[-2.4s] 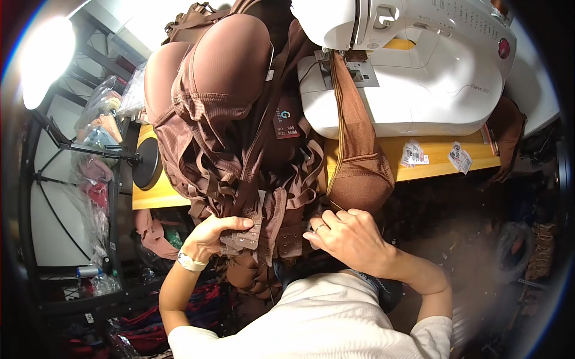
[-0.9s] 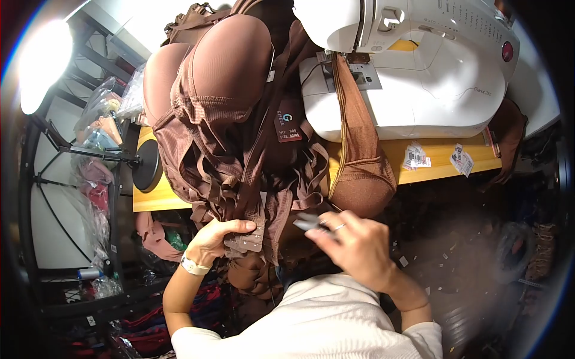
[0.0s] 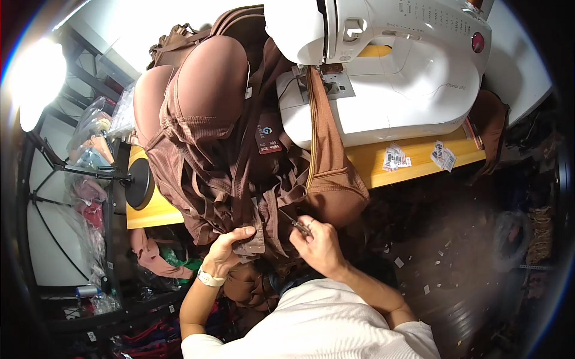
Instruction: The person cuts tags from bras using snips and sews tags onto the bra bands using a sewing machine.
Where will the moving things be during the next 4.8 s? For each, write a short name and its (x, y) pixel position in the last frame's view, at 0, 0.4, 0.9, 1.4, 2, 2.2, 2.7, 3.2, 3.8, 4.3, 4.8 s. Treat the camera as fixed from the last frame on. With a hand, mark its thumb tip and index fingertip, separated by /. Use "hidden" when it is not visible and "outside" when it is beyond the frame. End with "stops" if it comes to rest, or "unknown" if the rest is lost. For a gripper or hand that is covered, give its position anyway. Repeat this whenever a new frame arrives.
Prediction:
bunch of mauve bras: (216, 148) (250, 136) outside hidden outside outside (180, 11) hidden (466, 313) (444, 304) (459, 282)
metal thread snips: (297, 224) (298, 247) (464, 147) (467, 147) stops
left hand: (245, 230)/(253, 228) (232, 219)/(239, 214) (130, 248)/(141, 229) (130, 325)/(137, 308) unknown
right hand: (291, 231)/(297, 229) (290, 254)/(306, 231) (468, 151)/(469, 148) (462, 211)/(491, 162) outside/(138, 285) unknown

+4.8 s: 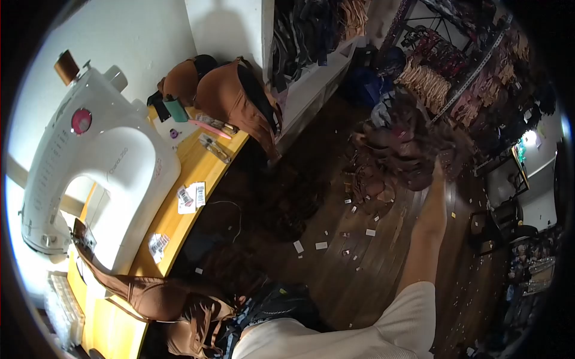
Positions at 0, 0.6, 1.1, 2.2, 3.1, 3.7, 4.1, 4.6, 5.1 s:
bunch of mauve bras: (379, 211) (366, 179) hidden hidden hidden hidden hidden hidden hidden
brown bra with gold trim: (151, 296) (151, 296) (157, 295) (31, 186) (86, 186) stops
small pile of barcode tags: (158, 247) (158, 247) (158, 247) (158, 247) (158, 247) (149, 246) (126, 290) (122, 299) (122, 299)
pile of barcode tags: (191, 197) (191, 197) (191, 197) (191, 197) (191, 197) (185, 199) (148, 249) (149, 258) (149, 258)

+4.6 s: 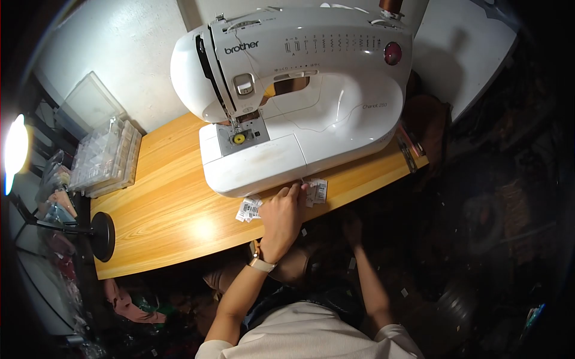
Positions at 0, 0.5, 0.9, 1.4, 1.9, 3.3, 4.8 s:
brown satin bra: hidden (311, 261) (302, 264) (308, 267) (292, 264) (294, 269) (135, 233)
white barcode tag: hidden (300, 199) (280, 247) (322, 261) (300, 254) (310, 265) (254, 180)
left hand: (303, 190)/(298, 186) (300, 208)/(297, 198) (274, 249)/(278, 239) (320, 264)/(317, 259) (307, 253)/(292, 244) (307, 260)/(294, 237) (88, 255)/(85, 242)
right hand: (343, 216)/(343, 210) (326, 218)/(325, 212) (340, 214)/(339, 207) (333, 240)/(331, 235) (322, 242)/(318, 230) (310, 255)/(309, 251) (273, 174)/(272, 169)

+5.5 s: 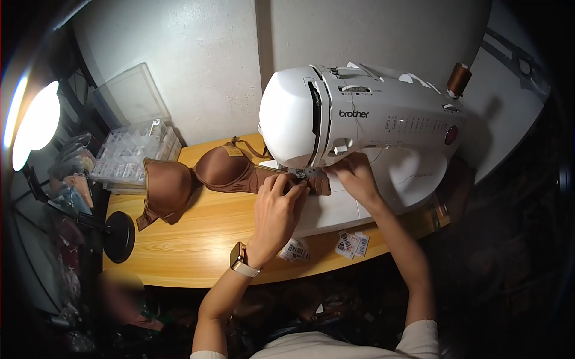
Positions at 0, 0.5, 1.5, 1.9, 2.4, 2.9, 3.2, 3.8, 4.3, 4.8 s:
brown satin bra: hidden hidden (305, 300) (306, 298) (342, 303) (343, 313) (340, 311) (339, 312) (341, 307) (178, 256)
white barcode tag: hidden hidden (296, 243) (298, 249) (339, 293) (348, 297) (346, 296) (348, 298) (357, 300) (317, 242)
left hand: (303, 192)/(303, 181) (307, 188)/(303, 178) (296, 250)/(290, 244) (298, 256)/(297, 249) (335, 293)/(335, 289) (342, 294)/(332, 289) (341, 291)/(327, 288) (342, 293)/(328, 286) (343, 314)/(344, 276) (128, 268)/(130, 257)
right hand: (328, 163)/(323, 161) (322, 151)/(318, 144) (355, 280)/(350, 277) (352, 281)/(350, 266) (382, 276)/(384, 274) (363, 276)/(356, 273) (360, 277)/(355, 273) (350, 287)/(347, 285) (367, 292)/(361, 283) (338, 236)/(337, 230)

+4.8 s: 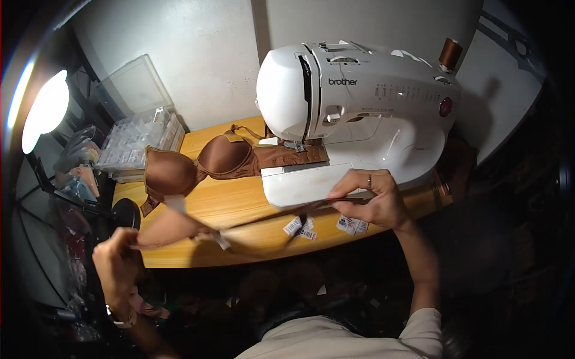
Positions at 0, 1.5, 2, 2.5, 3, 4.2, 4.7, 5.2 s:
brown satin bra: (180, 229) (211, 181) stops
brown satin bra: hidden (327, 281) (351, 276) (339, 279) (338, 279) (341, 271) (186, 226) (181, 177)
white barcode tag: hidden (346, 237) (349, 275) (349, 272) (346, 271) (360, 261) (356, 191) (296, 169)
left hand: (131, 245)/(134, 233) (341, 241)/(348, 230) (349, 273)/(351, 266) (348, 267)/(343, 263) (346, 263)/(334, 251) (353, 282)/(352, 251) (123, 247)/(125, 234) (287, 173)/(291, 157)
right hand: (336, 204)/(334, 198) (355, 265)/(354, 254) (393, 247)/(393, 245) (364, 245)/(360, 244) (357, 249)/(356, 246) (362, 256)/(361, 247) (376, 181)/(370, 169) (309, 166)/(303, 154)

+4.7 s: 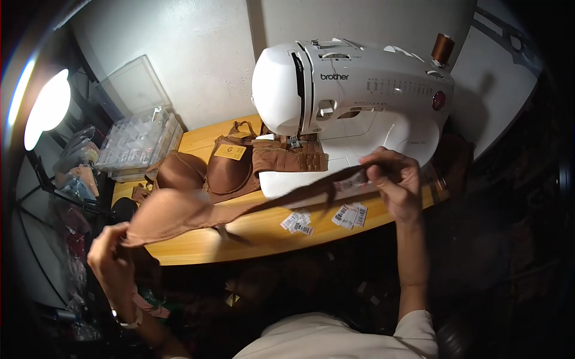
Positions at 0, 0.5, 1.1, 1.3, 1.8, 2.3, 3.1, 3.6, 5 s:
brown satin bra: (208, 175) (208, 175) (241, 147) stops
brown satin bra: (184, 217) (180, 172) stops
white barcode tag: (350, 182) (292, 164) hidden hidden hidden hidden hidden hidden hidden
left hand: (123, 242)/(124, 229) (283, 167)/(286, 151) (272, 195)/(276, 181) (274, 205)/(278, 184) stops
right hand: (370, 171)/(363, 160) (305, 161)/(298, 149) (314, 174)/(307, 158) (314, 175)/(307, 159) (316, 173)/(307, 158) (315, 171)/(306, 155) (315, 167)/(309, 155) (314, 166)/(308, 153) (312, 161)/(309, 152)

